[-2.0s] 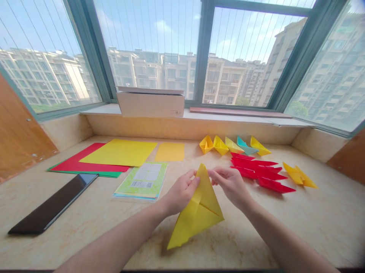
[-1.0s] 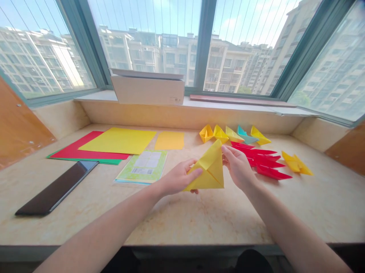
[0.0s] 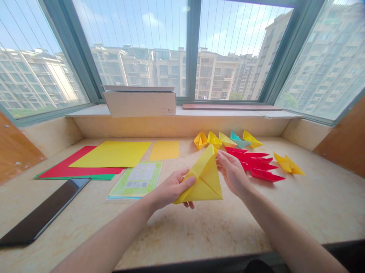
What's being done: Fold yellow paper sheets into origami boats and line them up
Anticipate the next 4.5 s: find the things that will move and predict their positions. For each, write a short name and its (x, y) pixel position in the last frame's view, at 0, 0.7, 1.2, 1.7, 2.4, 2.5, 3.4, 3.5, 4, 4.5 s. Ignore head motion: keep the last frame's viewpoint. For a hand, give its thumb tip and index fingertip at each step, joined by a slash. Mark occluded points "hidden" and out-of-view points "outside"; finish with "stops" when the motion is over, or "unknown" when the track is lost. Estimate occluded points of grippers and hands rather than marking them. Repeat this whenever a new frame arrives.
large folded yellow paper: (205, 179) (205, 183) (205, 183) (204, 182) (202, 180) (202, 181) (203, 176) (201, 175) (203, 178) (201, 173)
left hand: (197, 178)/(202, 176) (197, 181)/(203, 183) (201, 184)/(200, 190) (201, 183)/(199, 188) (198, 182)/(196, 189) (199, 184)/(197, 190) (197, 180)/(197, 185) (196, 178)/(196, 183) (199, 180)/(198, 187) (198, 181)/(195, 186)
right hand: (217, 153)/(208, 153) (217, 163)/(212, 148) (215, 158)/(215, 150) (216, 162)/(211, 152) (212, 161)/(211, 151) (211, 161)/(211, 148) (212, 158)/(207, 157) stops

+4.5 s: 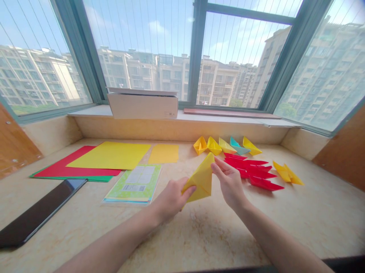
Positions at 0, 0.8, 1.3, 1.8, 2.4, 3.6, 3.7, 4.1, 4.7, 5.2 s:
large folded yellow paper: (201, 178) (202, 174) (202, 176) (202, 179) (203, 178) (208, 169) (207, 168) (206, 166) (204, 174) (202, 167)
left hand: (197, 187)/(194, 192) (192, 183)/(190, 187) (191, 183)/(188, 187) (190, 182)/(187, 187) (193, 186)/(188, 188) (185, 173)/(185, 174) (185, 171)/(184, 173) (183, 166)/(183, 167) (182, 173)/(184, 163) (176, 163)/(178, 158)
right hand: (212, 164)/(210, 155) (216, 166)/(220, 163) (218, 170)/(218, 167) (218, 176)/(222, 170) (220, 167)/(211, 167) (228, 153)/(223, 156) (230, 153)/(223, 154) (229, 155)/(223, 158) (214, 163)/(213, 161) (224, 157)/(220, 153)

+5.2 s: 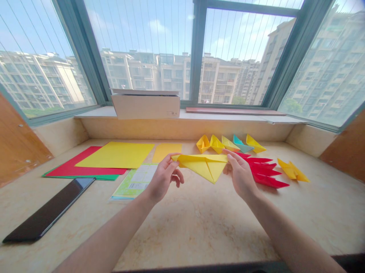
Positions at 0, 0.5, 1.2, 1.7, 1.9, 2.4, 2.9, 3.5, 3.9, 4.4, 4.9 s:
large folded yellow paper: (205, 165) (204, 163) (205, 165) (211, 168) (210, 169) (196, 156) (194, 155) (199, 154) (197, 154) (200, 154) (201, 154)
left hand: (180, 161)/(182, 156) (179, 160)/(178, 150) (180, 162)/(179, 156) (185, 180)/(191, 166) (187, 174)/(191, 170) (172, 156)/(174, 153) (168, 152)/(169, 152) (173, 159)/(170, 148) (173, 158)/(169, 153) stops
right hand: (228, 154)/(223, 151) (229, 155)/(230, 144) (229, 154)/(223, 158) (223, 156)/(221, 160) (222, 157)/(220, 159) (225, 160)/(217, 154) (217, 164)/(208, 161) (220, 160)/(214, 158) (220, 160)/(215, 158) (226, 159)/(223, 158) (224, 159)/(221, 159)

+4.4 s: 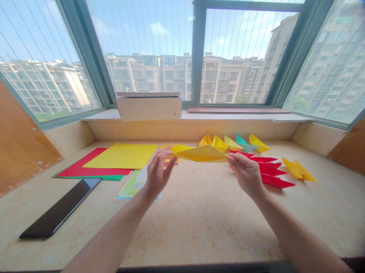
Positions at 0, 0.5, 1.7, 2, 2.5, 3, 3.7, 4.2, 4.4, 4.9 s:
large folded yellow paper: (202, 154) (203, 154) (202, 157) (199, 158) (200, 154) (198, 156) (194, 155) (201, 163) (199, 164) (205, 177)
left hand: (175, 162)/(173, 154) (174, 159)/(173, 155) (181, 164)/(184, 160) (178, 163)/(181, 160) (180, 165)/(184, 160) (183, 168)/(186, 165) (200, 176)/(200, 165) (201, 178)/(201, 171) (201, 176)/(197, 167) (204, 179)/(199, 175)
right hand: (228, 159)/(225, 158) (227, 158)/(223, 159) (223, 158)/(220, 160) (217, 164)/(216, 155) (220, 163)/(219, 154) (216, 167)/(212, 156) (208, 180)/(197, 169) (211, 167)/(217, 151) (206, 171)/(208, 165) (215, 166)/(206, 175)

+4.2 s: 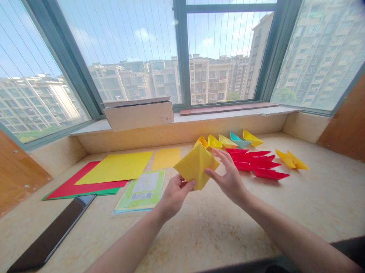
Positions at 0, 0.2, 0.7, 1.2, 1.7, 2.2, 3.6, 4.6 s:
large folded yellow paper: (197, 166) (195, 167) (202, 180) (198, 177) (197, 192) (196, 192) (188, 171) (194, 172)
left hand: (198, 181)/(198, 174) (197, 179)/(194, 170) (201, 182)/(196, 178) (191, 173)/(191, 177) (197, 183)/(190, 176) (196, 183)/(189, 191) (184, 169)/(189, 162) (192, 180)/(198, 169)
right hand: (207, 169)/(211, 152) (202, 173)/(204, 167) (210, 167)/(203, 178) (210, 167)/(200, 172) (206, 179)/(195, 180) (205, 184)/(196, 187) (202, 189)/(194, 171) (210, 181)/(199, 176)

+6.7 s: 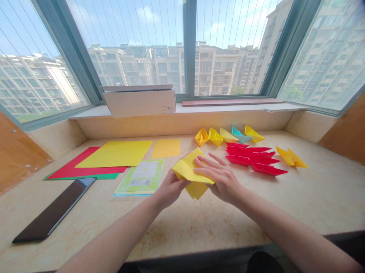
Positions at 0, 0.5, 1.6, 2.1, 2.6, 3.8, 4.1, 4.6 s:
large folded yellow paper: (193, 173) (195, 170) (197, 167) (198, 166) (197, 162) (197, 164) (195, 163) (204, 166)
left hand: (196, 177)/(197, 158) (193, 173)/(193, 154) (189, 169)/(191, 157) (189, 169)/(193, 160) (186, 163)/(191, 156) (183, 161)/(188, 153) (183, 161)/(185, 151) (189, 169)/(189, 163)
right hand: (204, 177)/(194, 172) (204, 179)/(194, 170) (211, 168)/(206, 166) (211, 163)/(207, 166) (209, 159)/(209, 152) (214, 157)/(213, 147) (209, 160)/(202, 155) (211, 156)/(204, 157)

